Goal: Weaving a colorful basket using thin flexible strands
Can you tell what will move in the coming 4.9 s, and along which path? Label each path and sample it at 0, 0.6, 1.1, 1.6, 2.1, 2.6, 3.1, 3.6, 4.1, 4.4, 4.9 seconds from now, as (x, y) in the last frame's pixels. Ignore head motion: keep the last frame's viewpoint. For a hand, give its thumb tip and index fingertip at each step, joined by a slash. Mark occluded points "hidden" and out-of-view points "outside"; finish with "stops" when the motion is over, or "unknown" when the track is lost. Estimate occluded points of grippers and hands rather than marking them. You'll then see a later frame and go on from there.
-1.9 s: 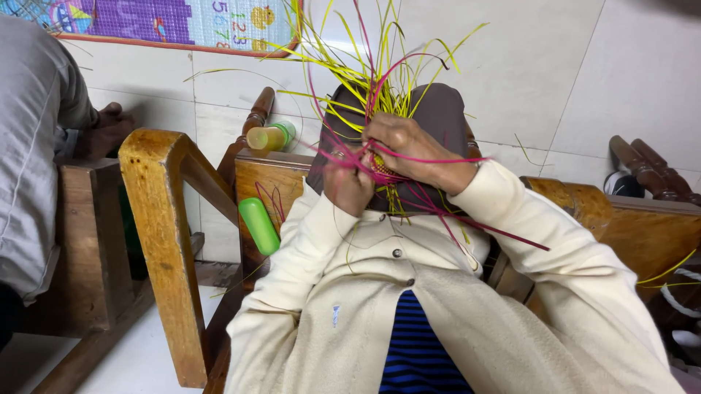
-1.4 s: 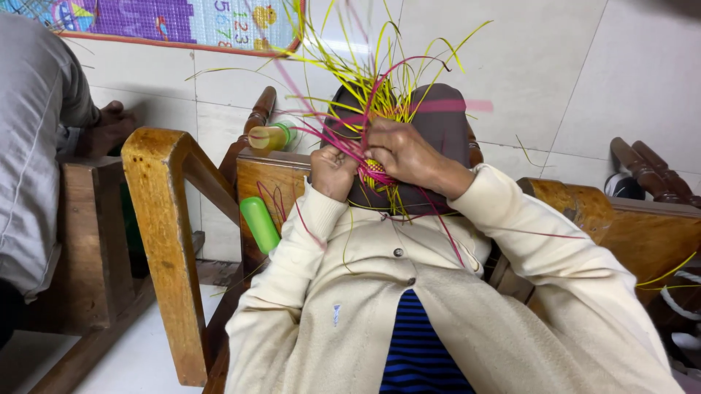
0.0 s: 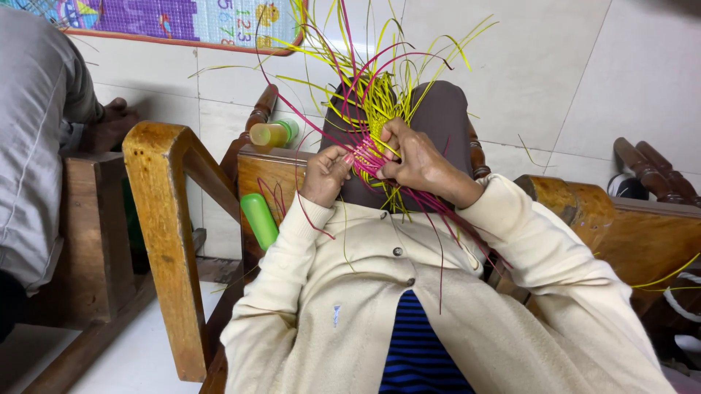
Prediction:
left hand: (353, 156)/(355, 155) (353, 160)/(361, 156) (355, 155)/(361, 152) (353, 155)/(359, 152) (352, 155)/(358, 151) (351, 155)/(357, 151) (351, 155)/(357, 151) (349, 154)/(356, 150) (346, 154)/(355, 153) (345, 153)/(354, 155) (373, 140)/(369, 148)
right hand: (383, 173)/(382, 139) (371, 169)/(370, 135) (373, 151)/(365, 124) (379, 121)/(379, 111) (380, 141)/(380, 122) (377, 141)/(378, 125) (381, 138)/(377, 123) (374, 141)/(375, 127) (368, 145)/(373, 130) (367, 152)/(373, 128) (377, 183)/(385, 178)

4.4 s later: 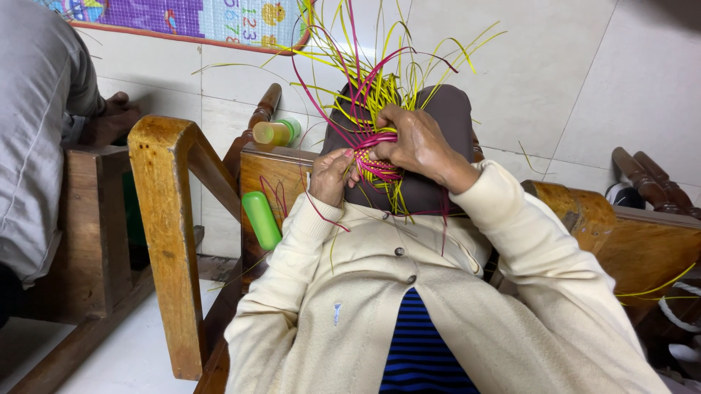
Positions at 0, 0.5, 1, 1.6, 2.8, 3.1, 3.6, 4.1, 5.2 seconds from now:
yellow and pink partly woven basket: (378, 158) (386, 144) (383, 144) (385, 149) (383, 151) (381, 154) (386, 158) stops
left hand: (351, 153)/(360, 156) (380, 141)/(375, 149) (367, 139)/(367, 144) (377, 156)/(372, 150) (374, 151)/(370, 150) (367, 155)/(369, 150) (373, 154)/(372, 153) (371, 155)/(374, 152) (371, 145)/(373, 149)
right hand: (374, 152)/(381, 129) (382, 184)/(389, 179) (382, 176)/(384, 172) (396, 202)/(400, 187) (319, 245)/(324, 252) (396, 148)/(390, 147) (378, 131)/(378, 135) (378, 143)/(380, 143) (390, 144)/(390, 152)

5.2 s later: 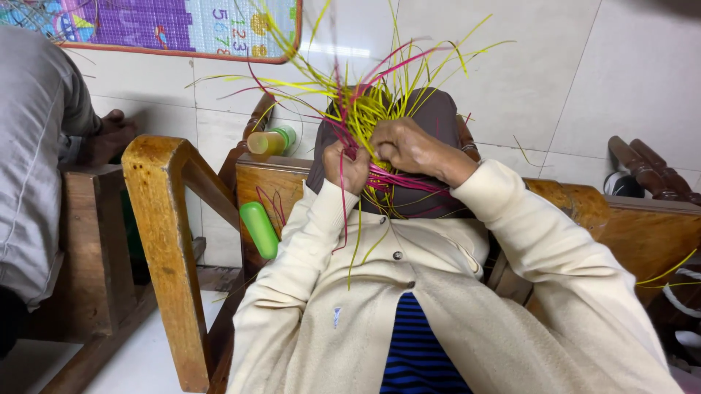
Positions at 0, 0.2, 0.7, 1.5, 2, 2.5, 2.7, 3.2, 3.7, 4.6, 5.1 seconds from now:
left hand: (361, 149)/(363, 152) (366, 145)/(365, 149) (348, 129)/(349, 132) (345, 158)/(350, 158) (351, 167)/(356, 161) (353, 161)/(358, 157) (353, 161)/(358, 158) (355, 165)/(351, 165) (345, 177)/(345, 176) (342, 166)/(349, 167) (347, 151)/(347, 158)
right hand: (378, 147)/(378, 155) (388, 173)/(388, 182) (377, 170)/(381, 177) (379, 172)/(383, 176) (365, 150)/(360, 144) (365, 144)/(366, 148) (362, 154)/(363, 157) (371, 152)/(373, 151) (373, 156)/(383, 153) (360, 165)/(356, 152) (363, 146)/(362, 151)

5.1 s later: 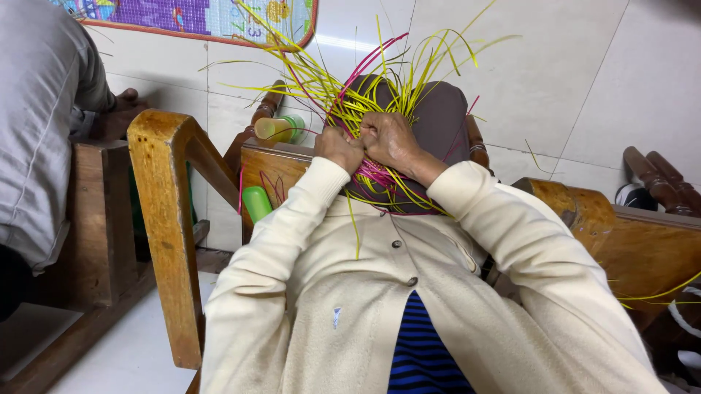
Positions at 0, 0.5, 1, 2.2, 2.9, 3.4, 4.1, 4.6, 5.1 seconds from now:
left hand: (351, 139)/(350, 146) (292, 207)/(296, 211) (340, 160)/(344, 164) (357, 151)/(359, 146) (359, 150)/(362, 144) (357, 148)/(364, 145) (363, 147)/(363, 144) (365, 146)/(369, 138) (368, 142)/(372, 137)
right hand: (367, 133)/(366, 138) (362, 138)/(363, 141) (365, 139)/(363, 141) (363, 149)/(356, 142) (361, 128)/(359, 133) (363, 146)/(367, 151) (357, 110)/(358, 111) (369, 134)/(369, 137) (372, 134)/(380, 141)

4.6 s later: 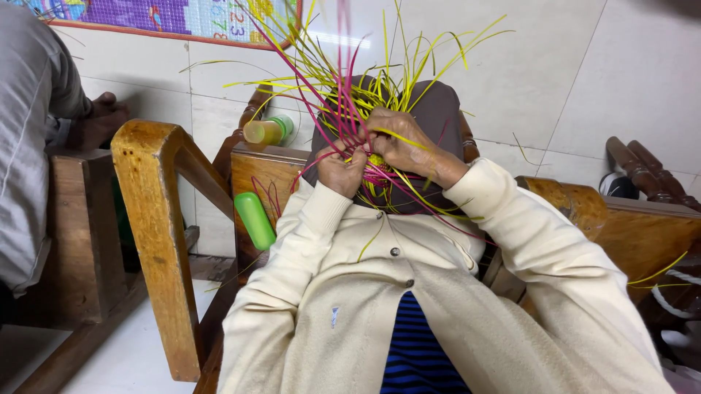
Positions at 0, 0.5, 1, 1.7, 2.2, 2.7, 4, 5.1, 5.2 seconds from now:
left hand: (361, 150)/(365, 142) (364, 146)/(369, 141) (363, 138)/(366, 145) (347, 159)/(349, 157) (348, 164)/(352, 164) (344, 171)/(348, 165) (353, 166)/(356, 158) (363, 155)/(362, 153) (357, 153)/(357, 151)
right hand: (367, 139)/(367, 142) (371, 140)/(379, 146) (387, 182)/(396, 182) (383, 192)/(401, 183) (366, 153)/(374, 154) (342, 145)/(333, 152) (354, 144)/(355, 152) (361, 152)/(358, 153) (359, 156)/(359, 155)

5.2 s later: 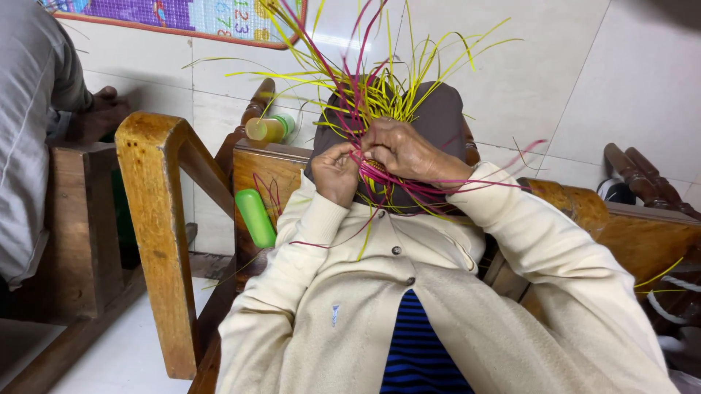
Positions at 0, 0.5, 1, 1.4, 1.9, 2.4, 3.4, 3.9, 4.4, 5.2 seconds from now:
yellow and pink partly woven basket: (379, 161) (381, 161) (380, 161) (382, 160) (377, 147) (373, 146) (376, 143) (379, 138) (378, 140) (373, 152)
left hand: (360, 151)/(360, 149) (362, 151)/(362, 152) (365, 148)/(365, 144) (362, 154)/(365, 153) (353, 134)/(359, 145) (347, 178)/(355, 173) (324, 185)/(321, 170) (348, 177)/(343, 183) (289, 214)/(284, 200) (358, 164)/(356, 165)
right hand: (363, 152)/(363, 152) (366, 144)/(369, 145) (369, 144)/(371, 146) (372, 148)/(379, 155) (379, 181)/(391, 178) (367, 165)/(382, 166) (359, 159)/(360, 158) (357, 164)/(367, 167) (357, 160)/(348, 159) (370, 180)/(378, 173)

